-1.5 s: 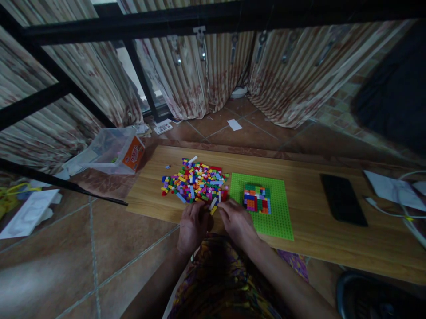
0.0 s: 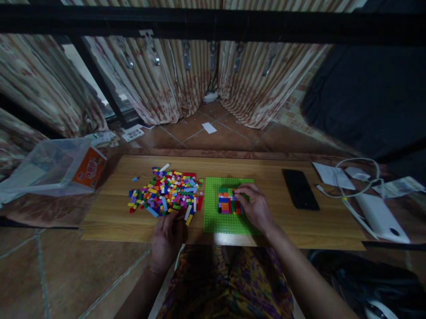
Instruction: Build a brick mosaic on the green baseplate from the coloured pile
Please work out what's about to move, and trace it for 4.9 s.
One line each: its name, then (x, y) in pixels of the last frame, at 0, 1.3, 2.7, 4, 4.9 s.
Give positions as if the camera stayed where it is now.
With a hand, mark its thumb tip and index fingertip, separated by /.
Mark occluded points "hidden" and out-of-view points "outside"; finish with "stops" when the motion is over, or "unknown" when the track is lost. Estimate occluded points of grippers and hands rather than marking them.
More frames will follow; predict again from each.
long yellow brick: (189, 220) (189, 220) (189, 220) hidden (201, 216)
right hand: (238, 193)/(235, 194) (234, 194)/(234, 193) (246, 194)/(246, 191) (191, 220)/(188, 221) (203, 219)/(202, 215)

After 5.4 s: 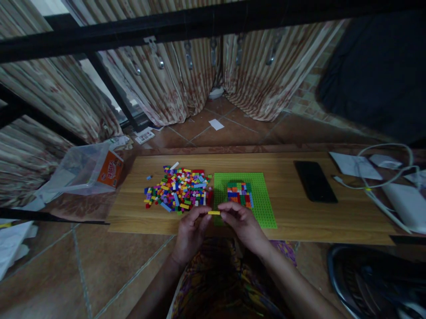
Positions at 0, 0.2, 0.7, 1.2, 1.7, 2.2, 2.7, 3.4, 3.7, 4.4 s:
long yellow brick: (214, 213) (219, 213) (240, 191) (239, 189) hidden hidden hidden (240, 191) stops
left hand: (210, 216)/(211, 211) (217, 217)/(219, 215) (227, 205)/(228, 193) (234, 203)/(237, 189) (238, 204)/(239, 190) (238, 204)/(238, 190) (234, 206)/(234, 191) (192, 214)/(192, 204) (183, 222)/(182, 212) (145, 212)/(143, 205)
right hand: (220, 213)/(217, 209) (224, 216)/(219, 215) (245, 190)/(242, 190) (244, 189)/(242, 189) (249, 188)/(247, 185) (248, 188)/(245, 185) (252, 187)/(249, 185) (279, 195)/(276, 194) (278, 197)/(275, 195) (275, 199)/(273, 197)

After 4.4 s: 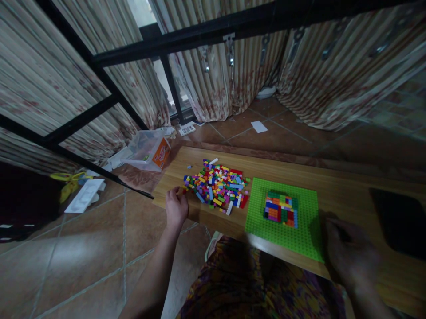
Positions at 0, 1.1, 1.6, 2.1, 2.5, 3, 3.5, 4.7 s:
small light blue brick: (184, 191) (257, 195) (267, 195) (267, 195) (267, 195) (268, 193) (267, 192) (269, 198)
left hand: (183, 195)/(182, 188) (259, 199)/(259, 197) (269, 197)/(268, 195) (269, 196)/(268, 196) (270, 196)/(267, 196) (273, 193)/(267, 194) (273, 193)/(266, 194) (210, 208)/(210, 204)
right hand: (330, 226)/(326, 222) (330, 222)/(322, 220) (329, 221)/(321, 219) (328, 221)/(320, 219) (328, 221)/(318, 218) (329, 221)/(317, 217) (329, 221)/(317, 217) (326, 224)/(321, 222)

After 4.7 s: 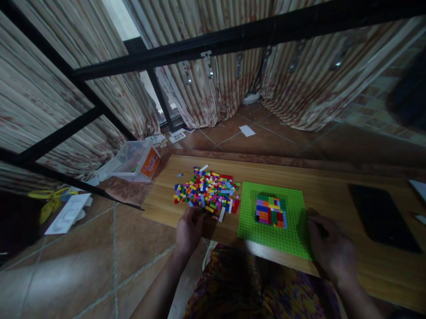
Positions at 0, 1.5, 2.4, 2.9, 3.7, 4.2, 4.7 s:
small purple brick: hidden (179, 186) (253, 205) (254, 207) (259, 202) stops
left hand: (202, 217)/(203, 212) (176, 185)/(176, 184) (254, 208)/(258, 206) (253, 211)/(255, 209) (202, 201)/(203, 198) (208, 210)/(209, 203) (210, 207)/(212, 201)

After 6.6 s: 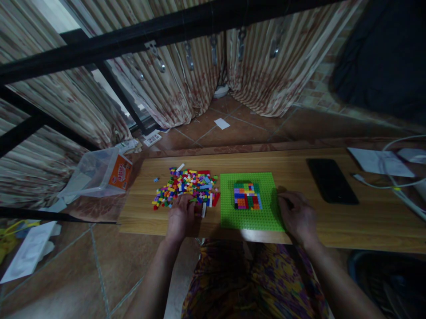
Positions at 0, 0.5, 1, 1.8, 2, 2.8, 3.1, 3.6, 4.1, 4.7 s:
small lime green brick: hidden (218, 199) (241, 195) (239, 196) (239, 195) (234, 195) (233, 196) (237, 191) (236, 191) (242, 190)
left hand: (192, 202)/(194, 202) (216, 201)/(219, 200) (240, 197)/(245, 199) (239, 199)/(234, 191) (245, 201)/(234, 188) (235, 200)/(236, 187) (232, 197)/(233, 187) (237, 191)/(232, 185) (236, 192)/(234, 188) (149, 205)/(146, 201)

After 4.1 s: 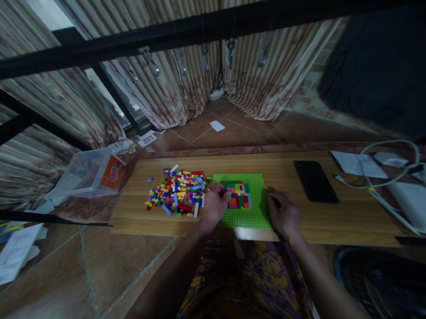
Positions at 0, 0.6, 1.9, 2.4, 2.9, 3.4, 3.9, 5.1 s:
red brick: hidden hidden hidden hidden (168, 197) (232, 199) (234, 193) (234, 195)
left hand: (228, 192)/(226, 188) (142, 204)/(139, 201) (149, 198)/(154, 192) stops
right hand: (269, 197)/(267, 197) (271, 198)/(269, 196) (167, 182)/(164, 182) (170, 184)/(166, 184) (170, 198)/(164, 193) (235, 202)/(232, 197) (235, 196)/(235, 191) (234, 188)/(246, 181)

